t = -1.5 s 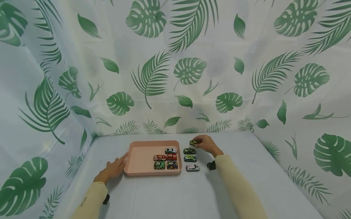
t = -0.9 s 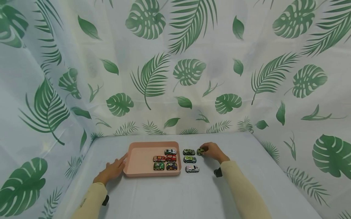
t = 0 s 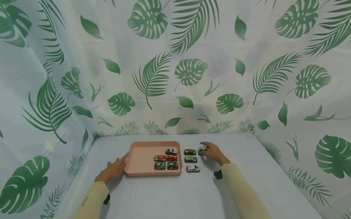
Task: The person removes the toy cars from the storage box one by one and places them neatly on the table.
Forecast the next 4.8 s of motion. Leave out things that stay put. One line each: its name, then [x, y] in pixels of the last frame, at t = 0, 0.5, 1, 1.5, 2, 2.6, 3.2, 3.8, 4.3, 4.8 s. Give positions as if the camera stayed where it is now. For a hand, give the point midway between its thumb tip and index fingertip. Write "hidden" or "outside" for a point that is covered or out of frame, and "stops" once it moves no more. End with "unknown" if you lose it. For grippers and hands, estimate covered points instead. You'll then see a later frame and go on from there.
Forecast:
right hand: [206, 148] [201, 141] [191, 138] [182, 138] [174, 140] [166, 146] [162, 153] [163, 157] [162, 157] [164, 154]

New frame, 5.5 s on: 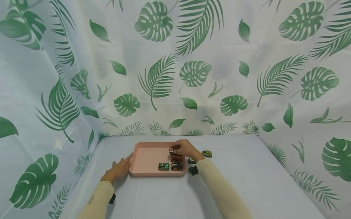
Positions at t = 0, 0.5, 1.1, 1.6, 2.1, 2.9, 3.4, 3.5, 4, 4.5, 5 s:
red and white toy car: [172, 150] [182, 148] [195, 151] [204, 155] [208, 160] stops
right hand: [178, 149] [187, 149] [199, 150] [209, 155] [212, 160] [213, 161] [210, 155] [209, 153] [198, 148] [187, 146] [179, 147]

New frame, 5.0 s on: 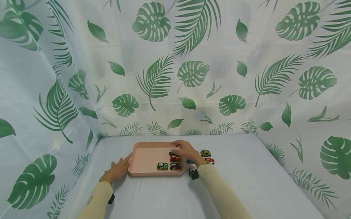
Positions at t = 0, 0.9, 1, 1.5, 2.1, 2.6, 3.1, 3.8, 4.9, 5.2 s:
bright green toy car: [162, 166] [162, 166] [162, 166] [162, 166] [162, 165] [165, 161] [170, 158] [183, 156] [205, 163] [209, 167]
right hand: [178, 147] [165, 158] [164, 160] [165, 165] [166, 165] [169, 161] [175, 157] [187, 155] [209, 163] [212, 166]

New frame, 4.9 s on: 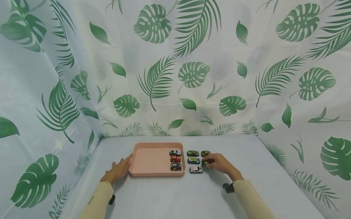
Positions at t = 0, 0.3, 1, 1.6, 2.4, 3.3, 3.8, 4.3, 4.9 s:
bright green toy car: [206, 163] [209, 167] [211, 169] stops
right hand: [210, 163] [212, 166] [214, 169] [213, 165] [196, 149] [180, 146] [179, 147] [180, 149] [180, 151]

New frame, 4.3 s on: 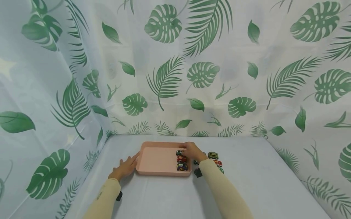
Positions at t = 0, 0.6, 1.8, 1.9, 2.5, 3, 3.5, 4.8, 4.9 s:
white and dark green toy car: [180, 153] [180, 153] [179, 147] [179, 146] [193, 144] [205, 147] [221, 150] [227, 157] [227, 157]
right hand: [186, 149] [187, 152] [184, 148] [186, 147] [197, 144] [210, 147] [228, 151] [234, 157] [233, 156]

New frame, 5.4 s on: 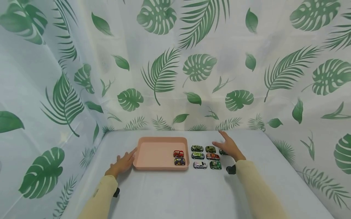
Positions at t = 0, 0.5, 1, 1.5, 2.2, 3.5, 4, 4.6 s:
red toy car: [179, 154] [179, 154] [179, 154] [179, 154] [178, 153] [177, 147] [182, 144] [191, 145]
right hand: [221, 136] [206, 133] [191, 136] [181, 141] [181, 152] [181, 148] [185, 144] [194, 145]

